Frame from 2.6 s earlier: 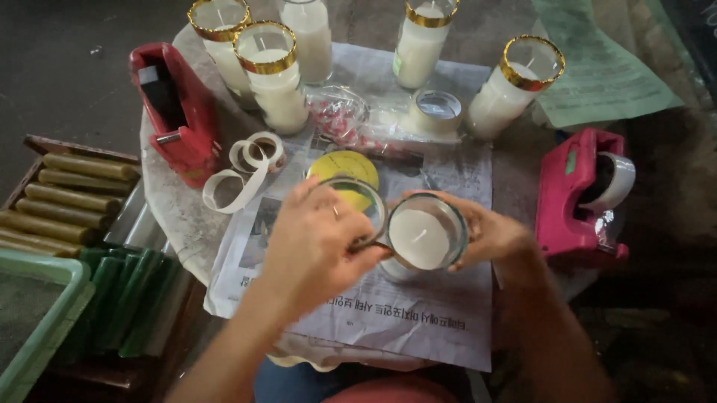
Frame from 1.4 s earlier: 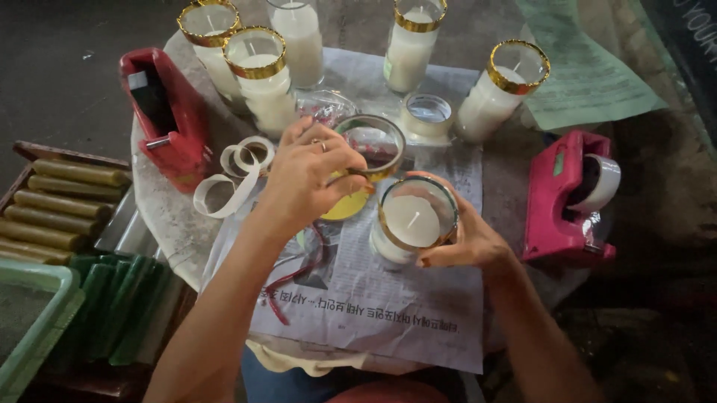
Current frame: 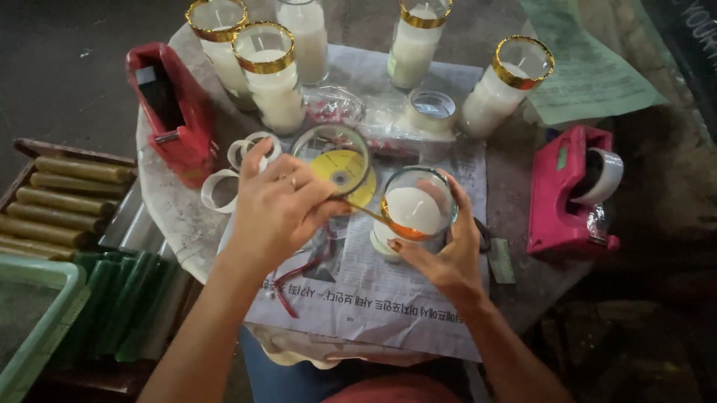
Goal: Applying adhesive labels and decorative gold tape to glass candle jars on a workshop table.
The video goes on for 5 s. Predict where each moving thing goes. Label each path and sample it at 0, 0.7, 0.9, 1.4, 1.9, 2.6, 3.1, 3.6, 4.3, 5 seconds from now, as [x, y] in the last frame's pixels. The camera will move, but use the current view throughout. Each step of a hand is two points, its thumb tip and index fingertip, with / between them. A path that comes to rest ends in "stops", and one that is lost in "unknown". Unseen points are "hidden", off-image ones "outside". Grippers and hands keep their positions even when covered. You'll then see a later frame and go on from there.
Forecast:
glass candle jar with gold rim: [411, 214] [412, 217] [412, 217] [412, 217] [412, 217] [412, 217] [415, 209] [431, 209] stops
gold tape roll: [330, 162] [348, 156] [348, 161] [348, 155] [351, 152] [260, 219] stops
black-handled scissors: [482, 235] [458, 234] [453, 231] [513, 161] [407, 185] [446, 212] [464, 224] stops
left hand: [354, 199]/[330, 193] [371, 191]/[357, 186] [373, 196]/[358, 190] [350, 200]/[353, 190] [349, 193]/[351, 196] [302, 243]/[295, 224] [429, 250]/[393, 166] [418, 262]/[369, 194] [385, 264]/[346, 201] [451, 296]/[438, 263]
right hand: [386, 247]/[446, 177] [458, 242]/[465, 220] [455, 234]/[466, 220] [569, 198]/[525, 137] [434, 197]/[463, 155] [474, 227]/[471, 218] [629, 243]/[620, 232] [600, 208]/[602, 219] [566, 271]/[563, 268] [475, 279]/[465, 291]

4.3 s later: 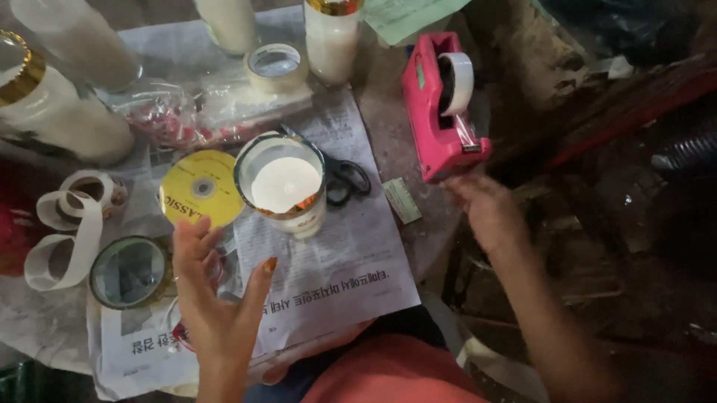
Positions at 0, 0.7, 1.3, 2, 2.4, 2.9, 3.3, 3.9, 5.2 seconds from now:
left hand: [269, 267]/[186, 223] [340, 272]/[322, 241] [289, 268]/[289, 273] [269, 230]/[262, 224] [263, 222]/[255, 214] [262, 214]/[251, 210] [244, 199]/[235, 199] [275, 220]/[275, 213] [330, 215]/[289, 195]
right hand: [461, 184]/[457, 183] [359, 242]/[359, 256] [369, 263]/[333, 225] [326, 212]/[331, 208] [326, 208]/[327, 208] [326, 198]/[336, 187] [338, 179]/[342, 174] [306, 213]/[298, 212] [477, 116]/[475, 118]

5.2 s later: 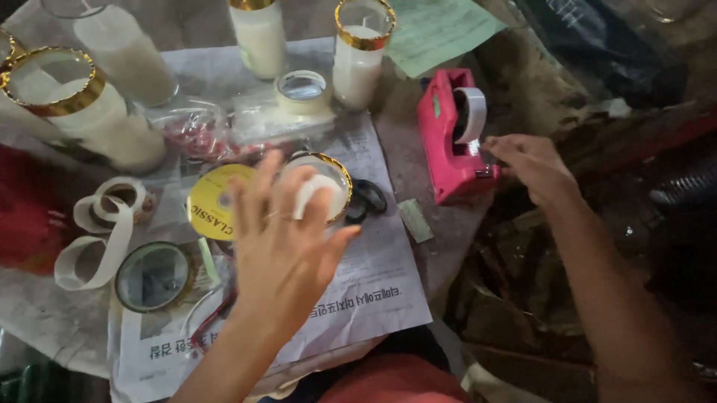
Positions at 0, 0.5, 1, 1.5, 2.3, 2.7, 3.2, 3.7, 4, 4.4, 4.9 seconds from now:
glass candle jar with gold rim: [318, 193] [316, 197] [313, 196] [309, 203] [305, 210] [305, 210] [305, 210] [310, 202] stops
left hand: [356, 224]/[320, 202] [282, 245]/[250, 220] [325, 246]/[277, 158] [330, 240]/[248, 194] [313, 277]/[310, 281] [307, 265]/[304, 260] [304, 236]/[294, 234] [289, 224]/[279, 228] [298, 244]/[301, 242] [316, 215]/[313, 221] [316, 230]/[284, 234]
right hand: [490, 142]/[487, 143] [505, 182]/[505, 184] [458, 213]/[453, 212] [372, 231]/[364, 247] [391, 293]/[352, 236] [362, 246]/[365, 246] [355, 213]/[360, 212] [358, 195]/[364, 191] [360, 211]/[358, 217] [330, 216]/[326, 217] [395, 205]/[384, 172]

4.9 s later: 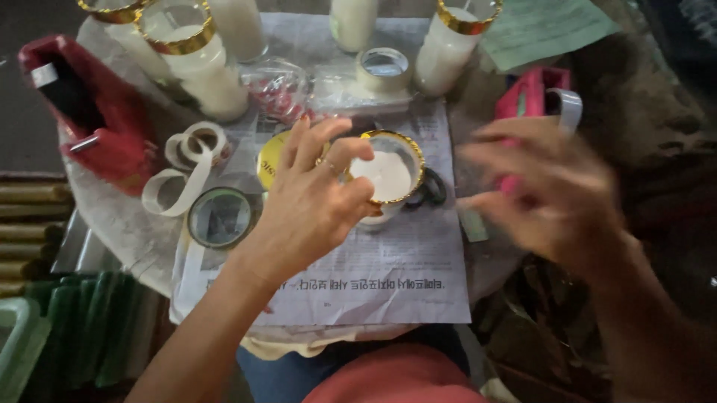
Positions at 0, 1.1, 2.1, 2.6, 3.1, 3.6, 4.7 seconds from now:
glass candle jar with gold rim: [382, 177] [371, 178] stops
left hand: [381, 205]/[353, 202] [353, 216]/[318, 171] [363, 256]/[359, 238] [368, 253]/[366, 258] [354, 224]/[349, 220] [350, 206]/[342, 203] [370, 196]/[360, 200]
right hand: [471, 194]/[470, 158] [559, 216]/[555, 216] [411, 236]/[408, 253] [448, 282]/[409, 223] [410, 216]/[416, 214] [405, 198]/[410, 197] [382, 205]/[384, 209]

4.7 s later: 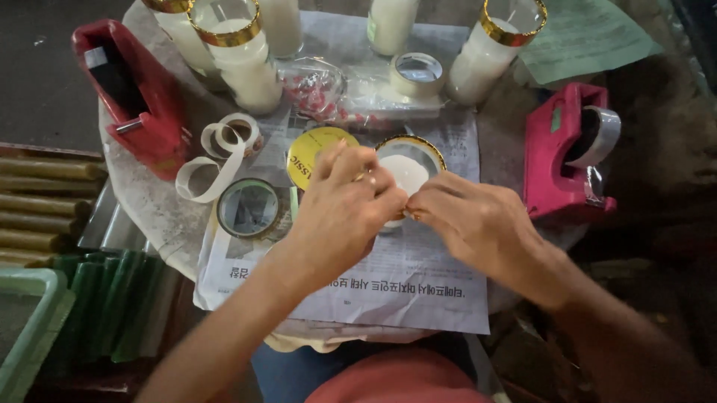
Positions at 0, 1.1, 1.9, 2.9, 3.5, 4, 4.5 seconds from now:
glass candle jar with gold rim: [406, 179] [397, 183] outside [336, 21] stops
plain glass candle jar: [280, 27] [280, 27] [280, 27] hidden [393, 175] stops
small green printed label: [496, 230] [496, 230] [496, 230] [496, 230] [494, 227] [492, 225] [427, 232]
left hand: [405, 198]/[394, 201] [333, 258]/[334, 250] [321, 270]/[324, 256] [320, 270]/[320, 254] [344, 272]/[347, 261] [391, 285]/[396, 273] [425, 266]/[423, 240]
right hand: [417, 208]/[419, 212] [415, 173]/[420, 166] outside unknown

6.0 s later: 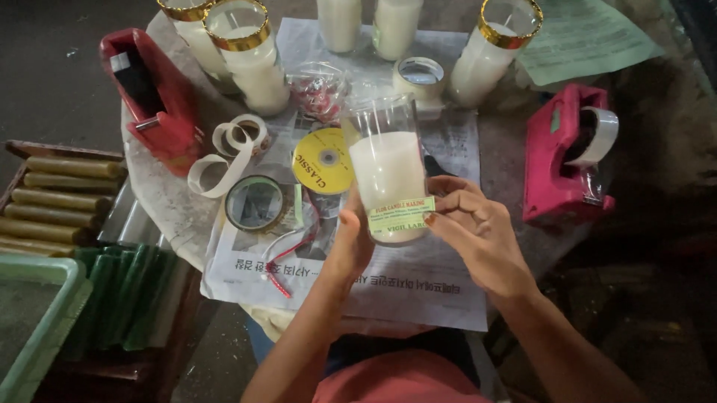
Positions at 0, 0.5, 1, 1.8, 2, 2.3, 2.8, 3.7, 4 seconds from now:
plain glass candle jar: [387, 170] [381, 171] [371, 168] [383, 180] [390, 186] [383, 191] [374, 191] [371, 196] [375, 199]
small green printed label: [401, 215] [396, 213] [381, 216] [391, 228] [404, 230] [401, 232] [395, 229] [387, 240] [396, 242]
left hand: [345, 207]/[380, 150] [400, 223]/[377, 169] [389, 225]/[375, 179] [405, 236]/[385, 191] [409, 238]/[386, 193] [400, 236]/[378, 197] [395, 235]/[371, 188] [366, 246]/[374, 206] [379, 255]/[377, 206]
right hand: [427, 219]/[431, 218] [421, 218]/[425, 214] [613, 188]/[602, 194] [561, 229]/[564, 229] [532, 241]/[530, 242] [461, 234]/[464, 241] [416, 227]/[449, 232] [639, 188]/[635, 186] [600, 185]/[592, 195]

